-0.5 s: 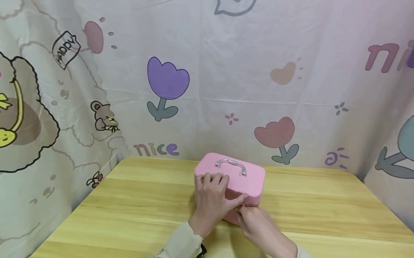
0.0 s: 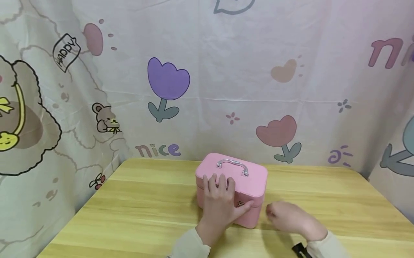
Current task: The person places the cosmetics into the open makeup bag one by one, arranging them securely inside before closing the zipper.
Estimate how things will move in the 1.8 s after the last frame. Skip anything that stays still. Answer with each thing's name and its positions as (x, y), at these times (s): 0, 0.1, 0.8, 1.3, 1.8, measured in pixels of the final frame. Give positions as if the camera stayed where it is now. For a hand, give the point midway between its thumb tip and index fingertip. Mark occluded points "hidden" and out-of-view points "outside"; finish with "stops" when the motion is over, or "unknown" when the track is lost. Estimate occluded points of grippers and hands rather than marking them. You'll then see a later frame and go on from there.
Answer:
pink makeup case with silver handle: (232, 188) (232, 188) (236, 190) (237, 192) (238, 195)
left hand: (237, 195) (238, 196) (234, 192) (216, 183) (207, 176)
right hand: (266, 220) (274, 207) (259, 181) (254, 203) (255, 178)

